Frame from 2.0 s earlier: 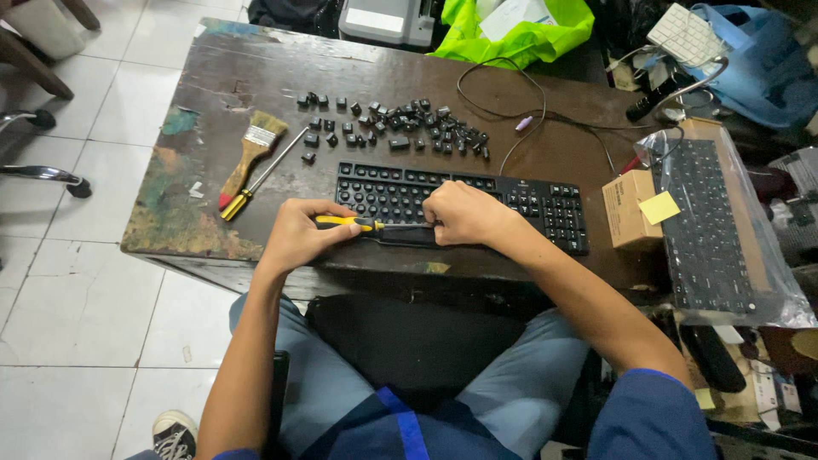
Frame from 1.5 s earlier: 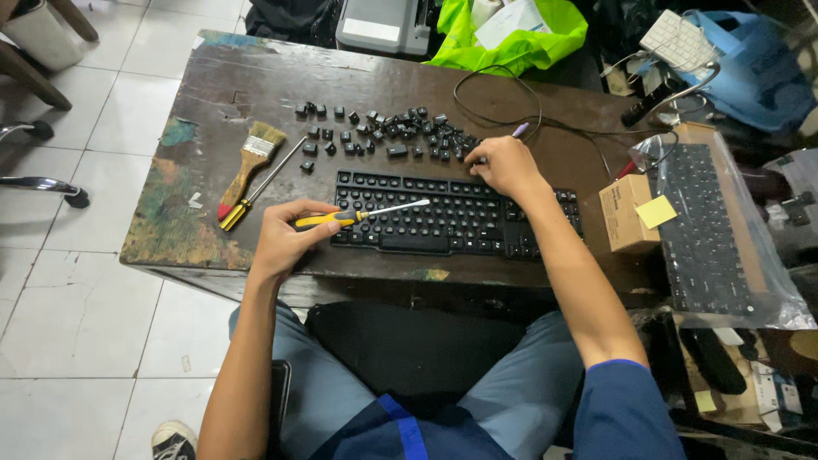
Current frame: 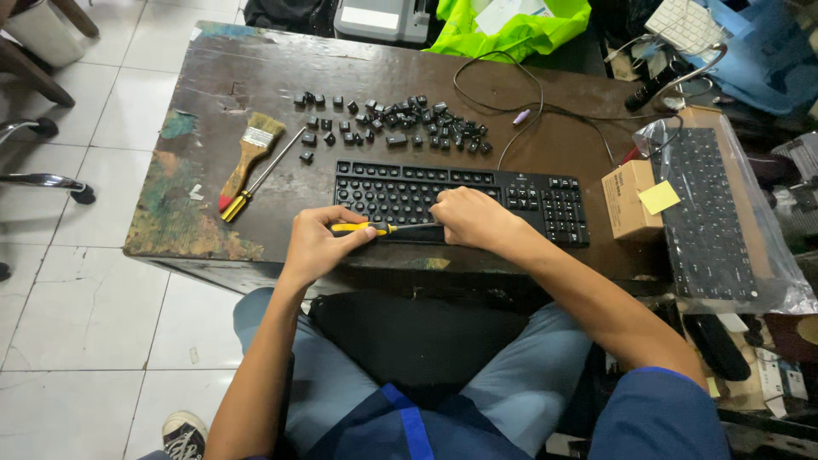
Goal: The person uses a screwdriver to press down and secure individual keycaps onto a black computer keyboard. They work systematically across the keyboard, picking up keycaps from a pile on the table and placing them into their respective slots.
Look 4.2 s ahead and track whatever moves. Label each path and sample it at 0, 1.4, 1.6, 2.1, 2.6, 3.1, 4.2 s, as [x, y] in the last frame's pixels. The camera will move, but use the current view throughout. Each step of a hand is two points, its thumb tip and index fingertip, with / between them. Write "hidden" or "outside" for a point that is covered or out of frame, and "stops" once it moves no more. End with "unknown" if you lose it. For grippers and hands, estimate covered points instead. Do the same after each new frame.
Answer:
yellow and black flathead screwdriver: [387, 229] [412, 254] [413, 254] [393, 236] [312, 159] [345, 163] [305, 266]
small black keycap: hidden [476, 168] [476, 154] [474, 146] hidden hidden hidden
left hand: [371, 234]/[365, 218] [399, 267]/[392, 251] [398, 268]/[392, 251] [374, 254]/[366, 240] [315, 191]/[323, 198] [344, 189]/[350, 200] [295, 288]/[284, 269]
right hand: [451, 224]/[449, 221] [478, 180]/[477, 170] [477, 161]/[477, 154] [474, 138]/[472, 136] [543, 198]/[548, 175] [556, 197]/[558, 173] [369, 229]/[363, 222]

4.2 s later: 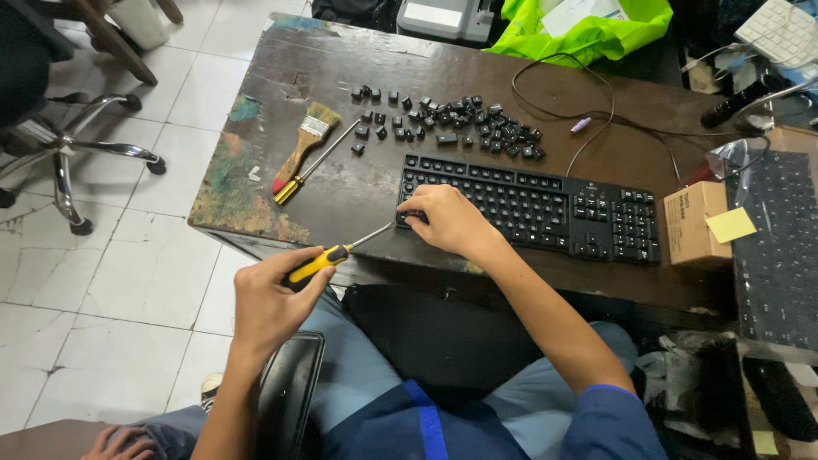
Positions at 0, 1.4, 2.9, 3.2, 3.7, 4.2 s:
yellow and black flathead screwdriver: [345, 249] [358, 210] [336, 229] [330, 216] [363, 171] [351, 213]
small black keycap: [404, 220] [409, 216] [395, 217] [430, 176] hidden hidden
left hand: [333, 269]/[326, 249] [345, 213]/[341, 198] [316, 241]/[313, 221] [313, 231]/[305, 212] [348, 191]/[338, 178] [331, 223]/[330, 202]
right hand: [409, 221]/[404, 213] [407, 222]/[405, 213] [411, 221]/[408, 209] [434, 189]/[431, 174] [495, 153]/[494, 146] [440, 200]/[438, 192]

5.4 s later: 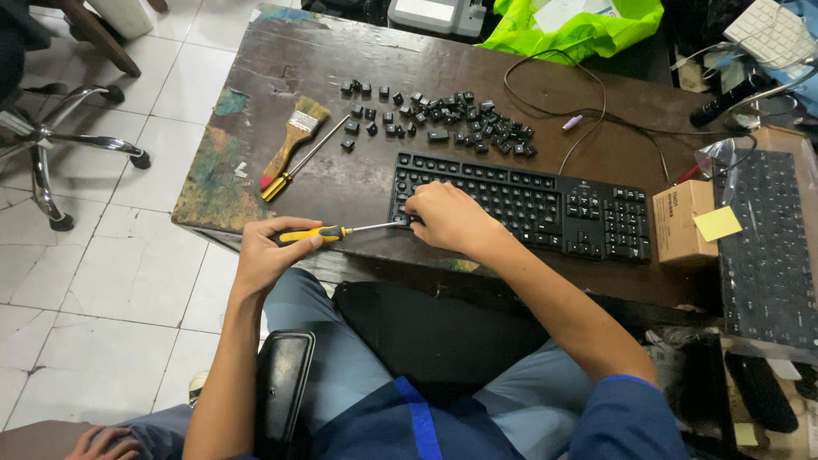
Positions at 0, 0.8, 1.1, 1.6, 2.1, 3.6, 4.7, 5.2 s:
yellow and black flathead screwdriver: [341, 231] [352, 247] [340, 239] [373, 203] [356, 220] [328, 229] [346, 258] [332, 240]
small black keycap: [414, 221] [438, 183] [448, 168] [500, 146] hidden hidden hidden hidden
small black keycap: [428, 224] [428, 224] [428, 224] [428, 224] [428, 224] [397, 233] [395, 226] hidden
left hand: [321, 241]/[316, 225] [333, 260]/[328, 247] [319, 257]/[313, 240] [351, 217]/[342, 198] [335, 226]/[334, 206] [306, 236]/[303, 215] [321, 269]/[318, 253] [306, 256]/[304, 238]
right hand: [416, 224]/[416, 216] [422, 219]/[414, 215] [452, 178]/[448, 169] [497, 152]/[497, 143] [437, 222]/[435, 211] [399, 236]/[400, 226] [404, 232]/[397, 226] [519, 156]/[517, 155]

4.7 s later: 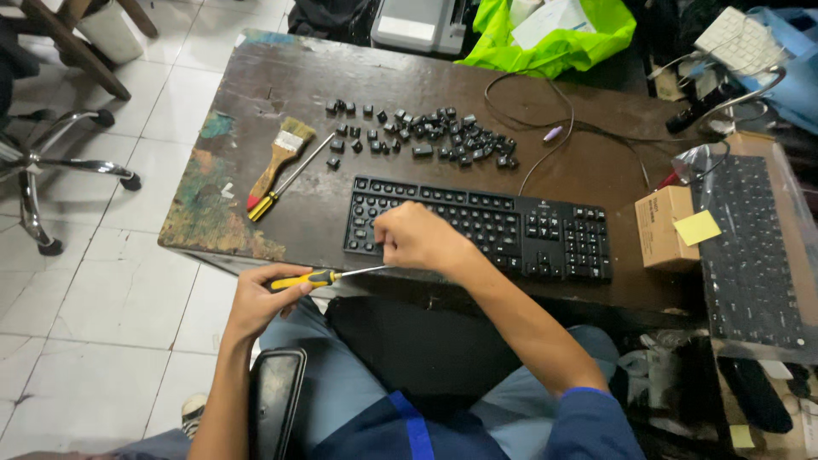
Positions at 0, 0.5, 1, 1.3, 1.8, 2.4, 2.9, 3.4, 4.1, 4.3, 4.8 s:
yellow and black flathead screwdriver: [334, 275] [319, 257] [331, 193] [336, 269] [363, 289] [369, 284] [385, 285] [376, 277] [335, 253] stops
left hand: [309, 287]/[306, 270] [293, 274]/[291, 257] [314, 208]/[301, 190] [315, 281]/[312, 264] [341, 311]/[338, 296] [351, 293]/[345, 283] [384, 293]/[355, 305] [369, 279]/[338, 294] [315, 254]/[306, 254] [306, 256]/[307, 242] [308, 261]/[308, 248]
right hand: [390, 247]/[383, 241] [502, 169]/[501, 168] [469, 181]/[470, 175] [424, 259]/[422, 247] [424, 258]/[425, 247] [424, 261]/[425, 249] [424, 262]/[425, 248] [424, 266]/[425, 245] [425, 262]/[423, 249] [425, 263]/[423, 249] [415, 268]/[418, 248]

